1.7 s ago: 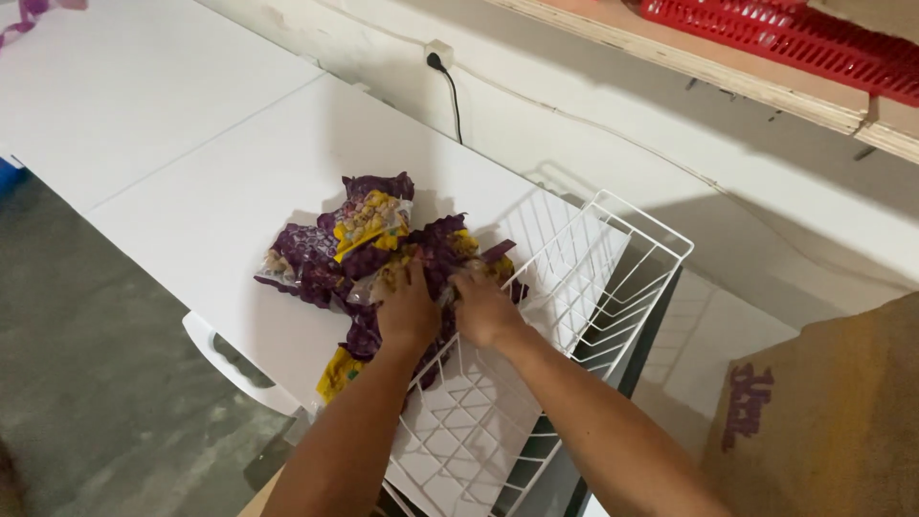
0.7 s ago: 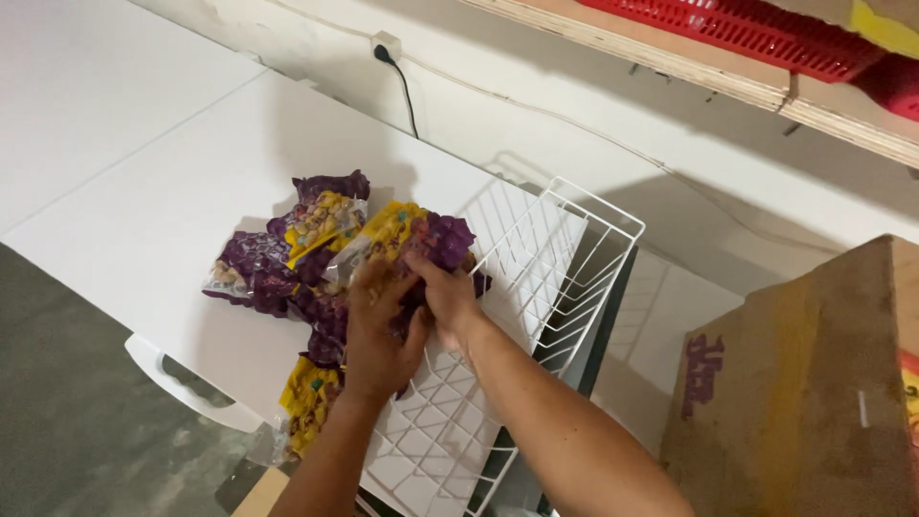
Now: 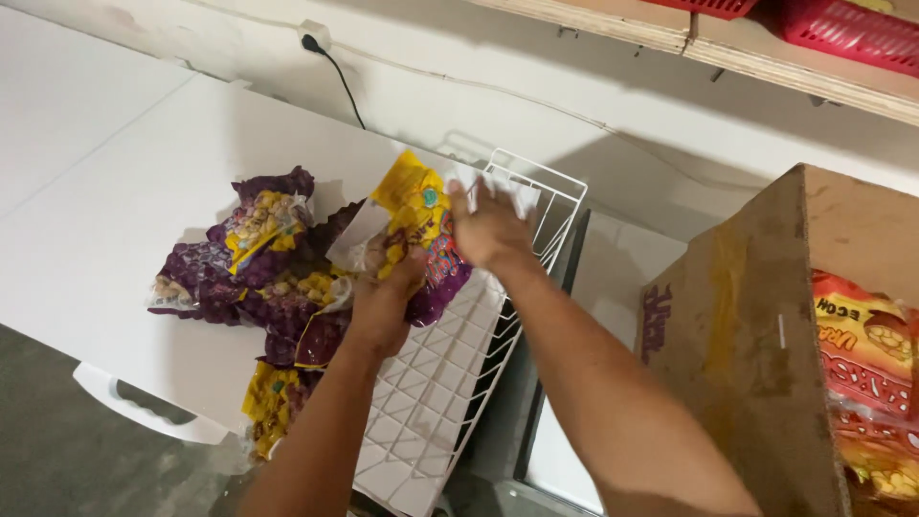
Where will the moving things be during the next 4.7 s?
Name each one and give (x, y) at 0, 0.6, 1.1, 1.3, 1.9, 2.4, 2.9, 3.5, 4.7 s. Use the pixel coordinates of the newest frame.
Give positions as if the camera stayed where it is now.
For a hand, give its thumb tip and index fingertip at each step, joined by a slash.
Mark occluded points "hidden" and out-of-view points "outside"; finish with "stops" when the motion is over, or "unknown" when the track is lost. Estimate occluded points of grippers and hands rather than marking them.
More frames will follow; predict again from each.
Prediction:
purple and yellow meatball pack: (409, 237) (501, 202) (838, 250) outside outside outside outside stops
left hand: (418, 255)/(407, 229) (454, 213)/(462, 200) (752, 206)/(697, 244) outside/(819, 297) outside outside/(916, 492) outside (752, 264)/(727, 250) (330, 248)/(313, 230)
right hand: (451, 188)/(476, 173) (485, 226)/(516, 199) (865, 188)/(816, 227) outside outside outside outside (796, 230)/(788, 221) (357, 289)/(357, 268)

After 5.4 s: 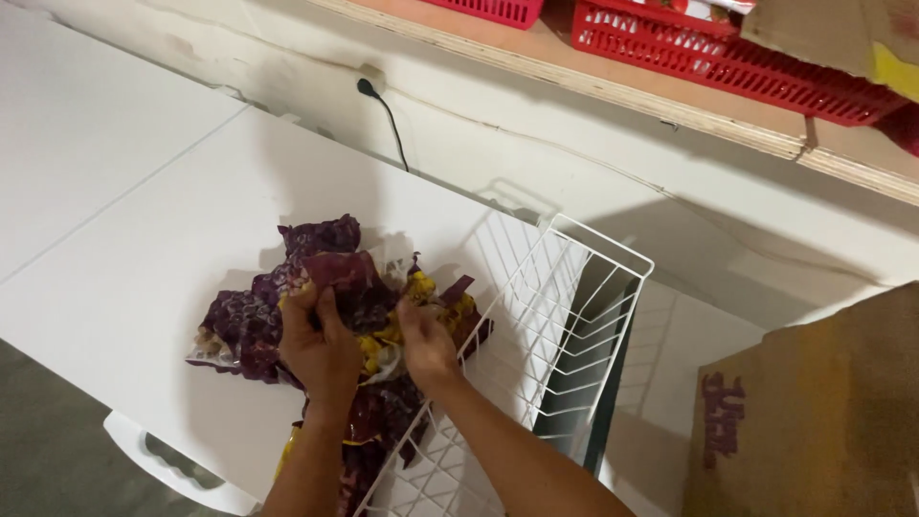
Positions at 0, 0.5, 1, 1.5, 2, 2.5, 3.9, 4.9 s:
purple and yellow meatball pack: (359, 304) (509, 341) (897, 484) outside outside outside outside outside
left hand: (325, 291)/(322, 292) (498, 345)/(494, 334) (714, 342)/(727, 339) outside outside/(918, 494) outside outside outside
right hand: (399, 308)/(410, 301) (484, 281)/(471, 289) (794, 289)/(779, 337) outside outside outside outside outside

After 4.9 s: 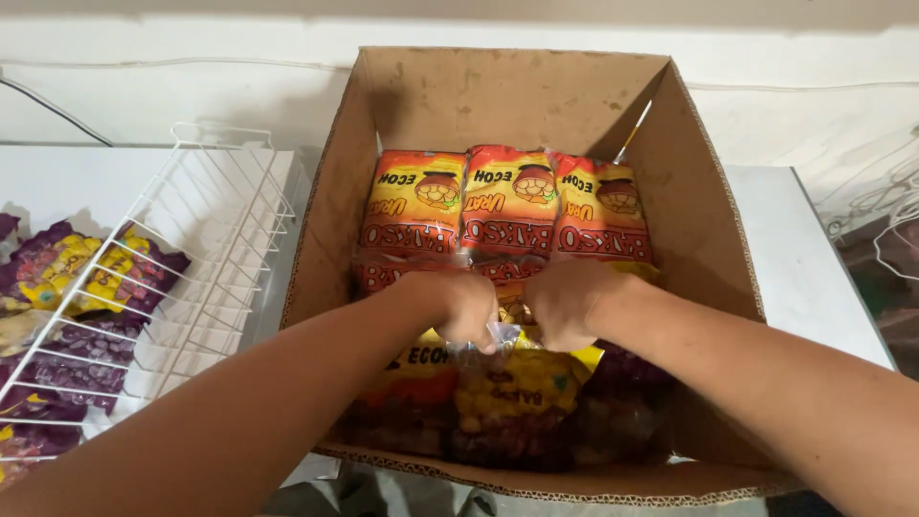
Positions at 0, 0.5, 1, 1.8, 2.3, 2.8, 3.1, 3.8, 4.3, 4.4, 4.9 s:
purple and yellow meatball pack: hidden hidden hidden (118, 325) (46, 243) outside (177, 58) (613, 260) (649, 394) (647, 403) (654, 410)
left hand: (490, 354)/(477, 335) (415, 146)/(412, 137) (88, 166)/(69, 166) (137, 336)/(140, 342) (39, 189)/(61, 214) outside outside (572, 217)/(534, 267) (651, 367)/(618, 283) (645, 379)/(631, 289) (642, 349)/(630, 354)
right hand: (544, 340)/(556, 325) (432, 187)/(432, 127) (109, 193)/(78, 130) (111, 334)/(106, 302) (46, 259)/(44, 196) outside outside (611, 178)/(609, 172) (666, 329)/(659, 321) (656, 312)/(653, 311) (597, 269)/(601, 261)

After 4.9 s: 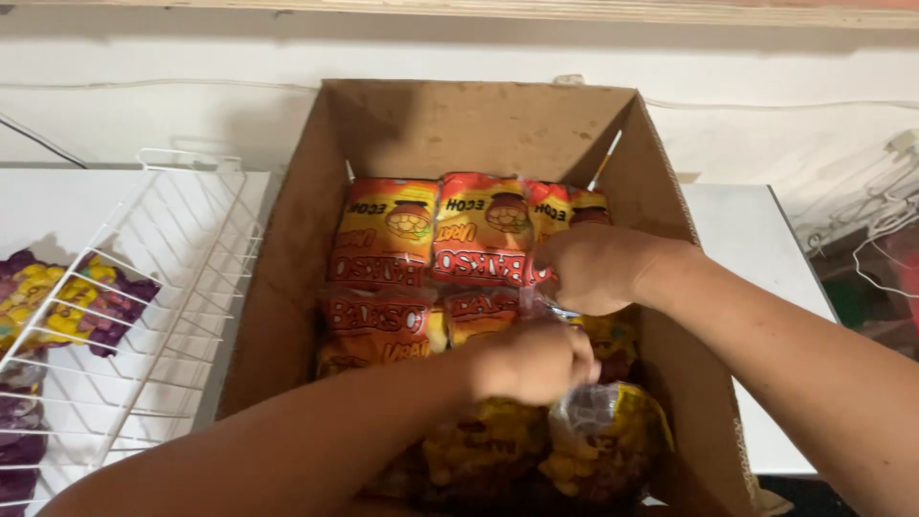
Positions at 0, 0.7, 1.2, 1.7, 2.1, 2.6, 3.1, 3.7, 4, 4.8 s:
purple and yellow meatball pack: (108, 304) (108, 304) (108, 304) (109, 290) (124, 291) (11, 239) (29, 106) (443, 174) (540, 251) (555, 218)
left hand: (595, 373)/(585, 377) (184, 146)/(162, 132) (15, 275)/outside (110, 303)/(90, 283) (117, 303)/(116, 305) outside outside (392, 130)/(387, 165) (534, 250)/(506, 243) (557, 211)/(529, 184)
right hand: (545, 293)/(552, 283) (151, 145)/(146, 80) outside (110, 304)/(108, 270) (119, 300)/(118, 271) (16, 258)/(67, 172) outside/(70, 80) (454, 108)/(471, 139) (563, 196)/(567, 225) (574, 195)/(610, 148)

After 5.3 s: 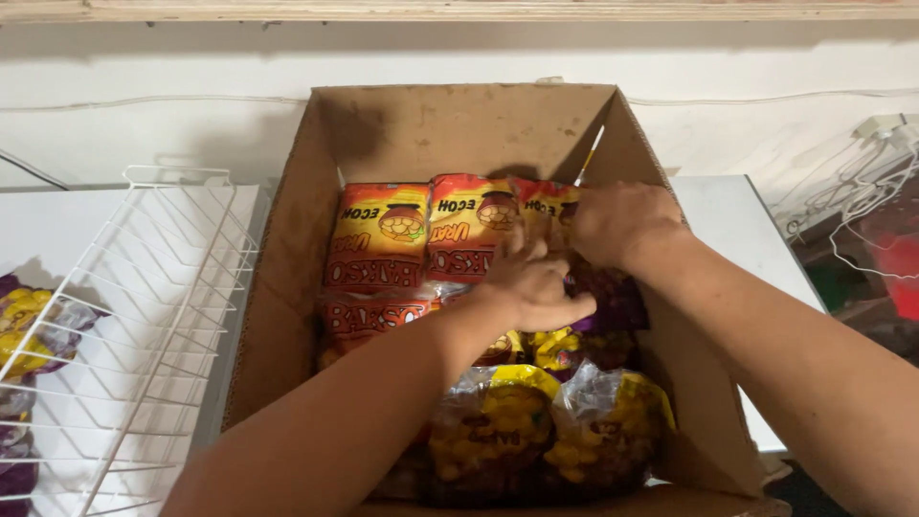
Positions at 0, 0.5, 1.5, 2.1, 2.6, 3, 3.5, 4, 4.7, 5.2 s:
purple and yellow meatball pack: (592, 284) (599, 312) (585, 282) (548, 239) (560, 249) (580, 305) (610, 316) (606, 317) hidden hidden
left hand: (594, 305)/(565, 235) (637, 335)/(589, 275) (571, 270)/(573, 260) (527, 255)/(518, 220) (545, 226)/(537, 219) (571, 280)/(565, 249) (608, 349)/(588, 261) (608, 301)/(571, 255) (225, 188)/(218, 159) outside
right hand: (582, 229)/(603, 226) (578, 206)/(588, 201) (575, 217)/(587, 209) (583, 229)/(570, 181) (590, 218)/(576, 162) (565, 171)/(578, 126) (566, 208)/(573, 154) (564, 211)/(569, 159) (202, 181)/(191, 114) outside

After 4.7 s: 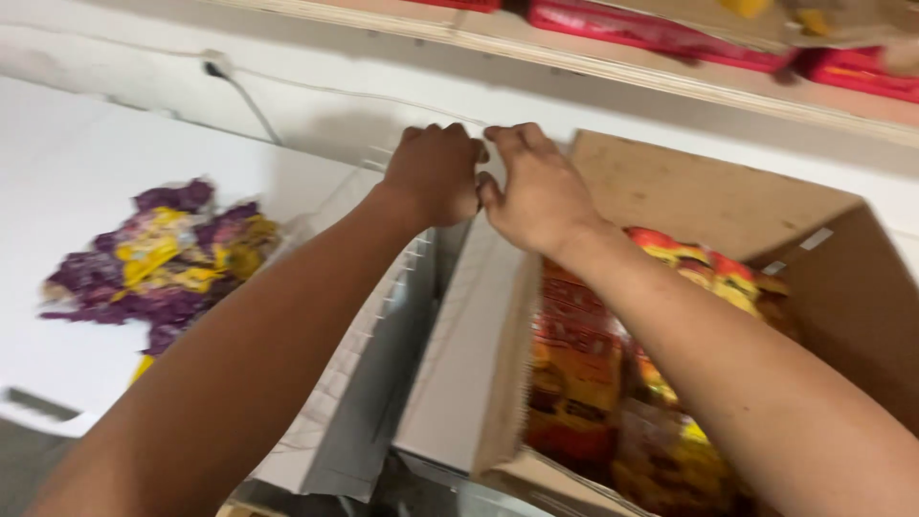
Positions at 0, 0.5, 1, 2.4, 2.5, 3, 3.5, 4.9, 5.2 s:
purple and yellow meatball pack: (179, 290) (208, 270) (224, 259) (331, 56) (386, 47) (721, 198) (796, 274) (780, 282) (780, 282)
left hand: (482, 188)/(479, 164) (274, 196)/(259, 184) (260, 291)/(239, 261) (352, 47)/(393, 76) (419, 33)/(448, 78) (711, 136)/(689, 171) (751, 221)/(741, 205) (675, 238)/(685, 195) (541, 166)/(526, 155)
right hand: (485, 181)/(494, 129) (269, 191)/(271, 142) (257, 271)/(255, 239) (432, 17)/(444, 79) (502, 1)/(493, 66) (771, 137)/(719, 175) (820, 259)/(854, 319) (702, 197)/(719, 177) (552, 135)/(571, 95)

